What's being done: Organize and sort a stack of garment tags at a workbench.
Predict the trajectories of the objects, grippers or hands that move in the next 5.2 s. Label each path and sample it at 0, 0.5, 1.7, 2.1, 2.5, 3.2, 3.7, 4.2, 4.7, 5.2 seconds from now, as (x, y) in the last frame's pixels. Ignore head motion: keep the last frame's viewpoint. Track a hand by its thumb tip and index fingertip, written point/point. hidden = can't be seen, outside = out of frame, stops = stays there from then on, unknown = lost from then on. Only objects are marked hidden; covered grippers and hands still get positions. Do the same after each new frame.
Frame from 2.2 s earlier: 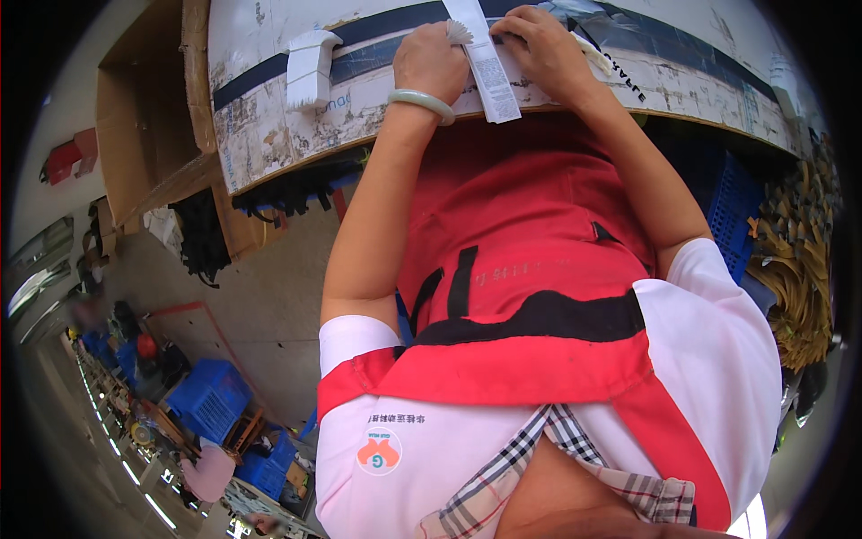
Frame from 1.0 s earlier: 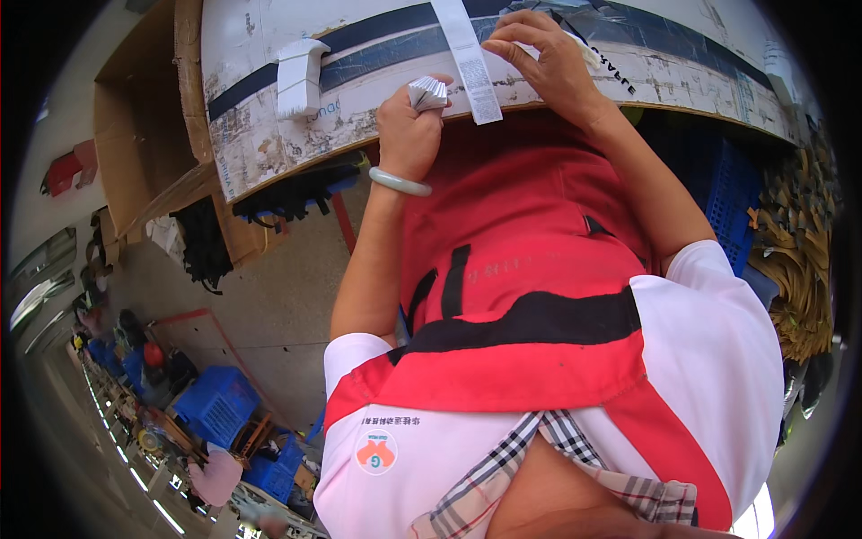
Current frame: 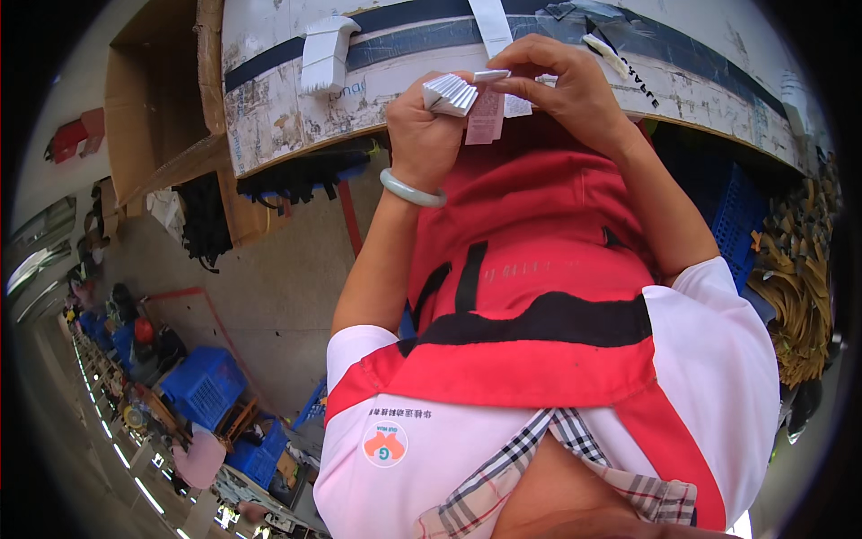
bunch of folded white garment tags: (448, 94) (448, 107) (450, 100) (451, 105) (452, 106) (444, 103) (448, 101) (453, 105) (459, 110) (448, 103)
white printed garment tag: hidden hidden (486, 102) (489, 110) (489, 163) hidden hidden hidden hidden hidden
white printed garment tag: hidden hidden hidden hidden hidden (502, 61) (488, 108) (493, 129) (484, 160) hidden
white printed garment tag: hidden hidden hidden hidden hidden hidden hidden hidden (500, 62) (483, 97)
left hand: (470, 95)/(471, 83) (476, 100)/(472, 87) (472, 97)/(470, 79) (478, 106)/(475, 89) (473, 98)/(495, 118) (472, 98)/(475, 93) (472, 101)/(472, 86) (476, 106)/(479, 98) (480, 106)/(501, 116) (469, 93)/(463, 75)
right hand: (504, 81)/(497, 69) (498, 94)/(493, 86) (499, 84)/(488, 71) (499, 96)/(493, 91) (498, 120)/(500, 126) (502, 52)/(500, 42) (500, 93)/(493, 88) (497, 103)/(497, 102) (494, 65)/(489, 57) (497, 82)/(489, 71)

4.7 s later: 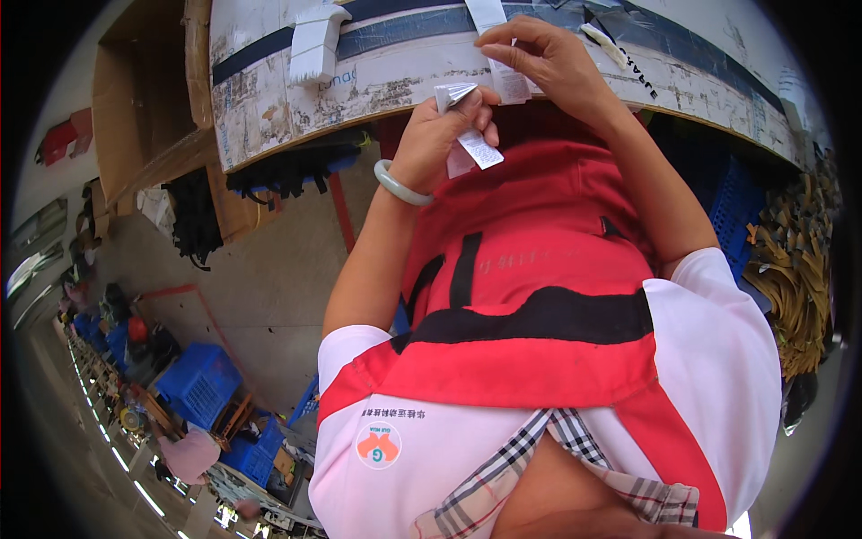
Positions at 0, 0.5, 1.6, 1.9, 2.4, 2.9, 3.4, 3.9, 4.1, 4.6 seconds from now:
bunch of folded white garment tags: (454, 97) (443, 90) (460, 137) (466, 152) (472, 155) (478, 158) (482, 161) (496, 164) stops
white printed garment tag: (497, 49) (479, 84) (490, 185) hidden hidden hidden hidden hidden hidden hidden
left hand: (477, 93)/(498, 104) (464, 80)/(459, 62) (482, 133)/(499, 142) (492, 150)/(499, 156) (502, 162)/(497, 169) (506, 165)/(501, 176) (506, 165)/(509, 172) (520, 167)/(528, 184) (520, 172)/(528, 184) (512, 185)/(511, 191)
right hand: (491, 51)/(486, 44) (494, 68)/(486, 58) (495, 127)/(481, 110) (483, 175)/(462, 128) (501, 160)/(499, 150) (503, 155)/(505, 144) (497, 200)/(473, 138) (506, 146)/(501, 142) (518, 154)/(514, 144) (520, 168)/(515, 158)

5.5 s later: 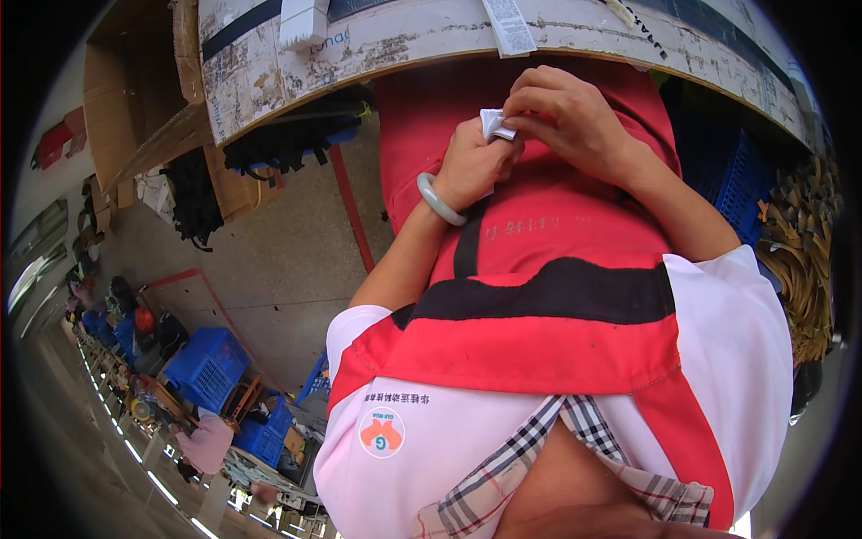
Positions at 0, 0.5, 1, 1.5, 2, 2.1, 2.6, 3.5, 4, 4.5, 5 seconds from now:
bunch of folded white garment tags: (496, 125) (498, 123) (501, 130) (490, 121) (500, 121) (497, 120) (501, 125) (467, 88) (453, 56) (438, 33) (434, 42)
white printed garment tag: hidden hidden hidden hidden hidden hidden hidden outside outside (479, 38) (482, 51)
left hand: (517, 140)/(517, 144) (522, 135)/(526, 145) (531, 136)/(542, 152) (515, 120)/(521, 136) (521, 126)/(524, 139) (518, 127)/(524, 138) (531, 129)/(539, 144) (496, 85)/(508, 95) (482, 53)/(483, 44) (471, 30)/(464, 21) (472, 37)/(466, 24)
right hand: (514, 123)/(515, 115) (515, 118)/(516, 111) (509, 123)/(510, 114) (518, 118)/(516, 110) (504, 124)/(504, 100) (501, 130)/(498, 96) (515, 119)/(517, 116) outside outside (497, 15)/(489, 6) (498, 31)/(490, 23)

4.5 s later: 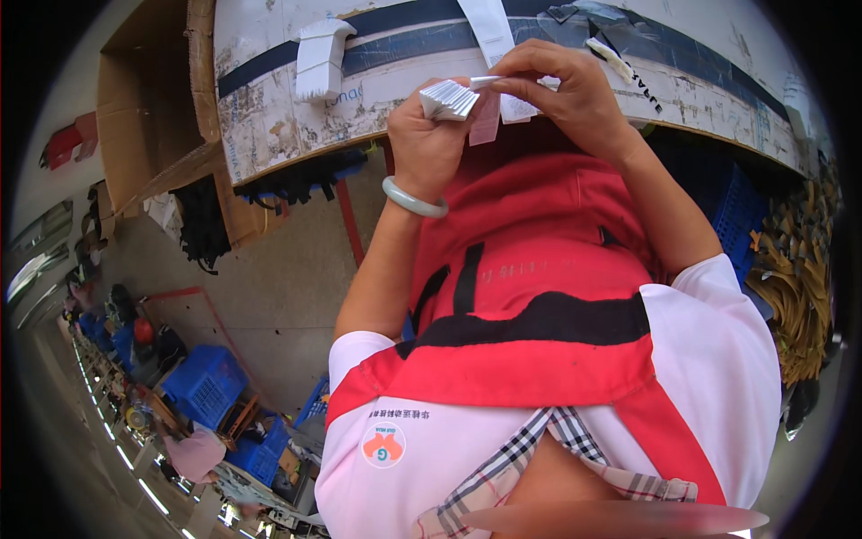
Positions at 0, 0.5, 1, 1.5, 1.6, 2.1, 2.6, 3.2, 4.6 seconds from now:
bunch of folded white garment tags: (447, 100) (443, 109) (448, 114) (442, 108) (437, 107) (448, 113) (442, 114) (472, 164) (482, 171)
white printed garment tag: (485, 108) (487, 120) (478, 153) hidden hidden hidden hidden hidden hidden
white printed garment tag: hidden hidden hidden (507, 65) (489, 92) (488, 118) (499, 170) (482, 217) hidden
left hand: (478, 98)/(472, 88) (478, 106)/(473, 92) (464, 95)/(501, 122) (472, 104)/(477, 99) (463, 97)/(459, 83) (473, 112)/(472, 93) (472, 106)/(489, 115) (495, 158)/(508, 165) (506, 180)/(503, 186)
right hand: (503, 86)/(495, 74) (502, 100)/(495, 90) (490, 121)/(492, 128) (506, 52)/(501, 41) (502, 69)/(493, 59) (497, 101)/(493, 95) (504, 141)/(503, 145) (494, 188)/(475, 139) (507, 183)/(508, 174)

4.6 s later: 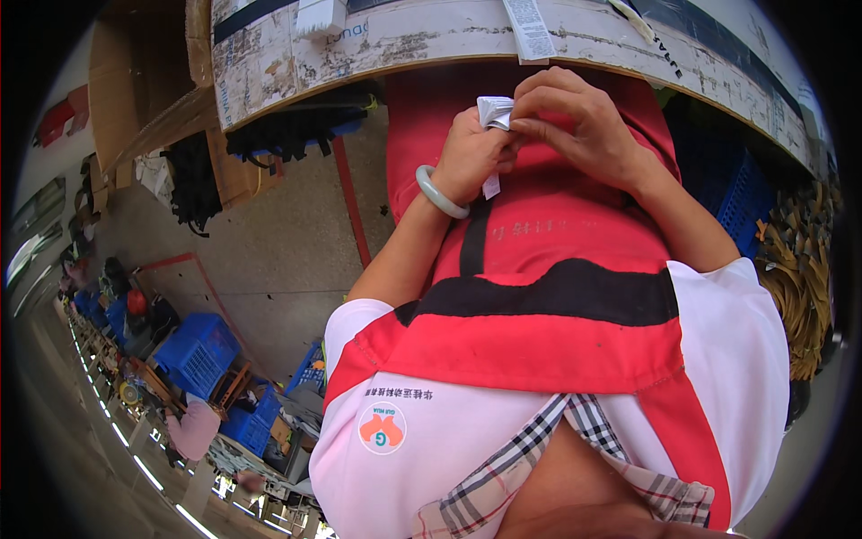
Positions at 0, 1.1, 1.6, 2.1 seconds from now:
bunch of folded white garment tags: (494, 112) (502, 121) (497, 117) (511, 129)
left hand: (519, 125)/(516, 130) (521, 139)/(522, 136) (524, 123)/(525, 132) (537, 136)/(534, 152)

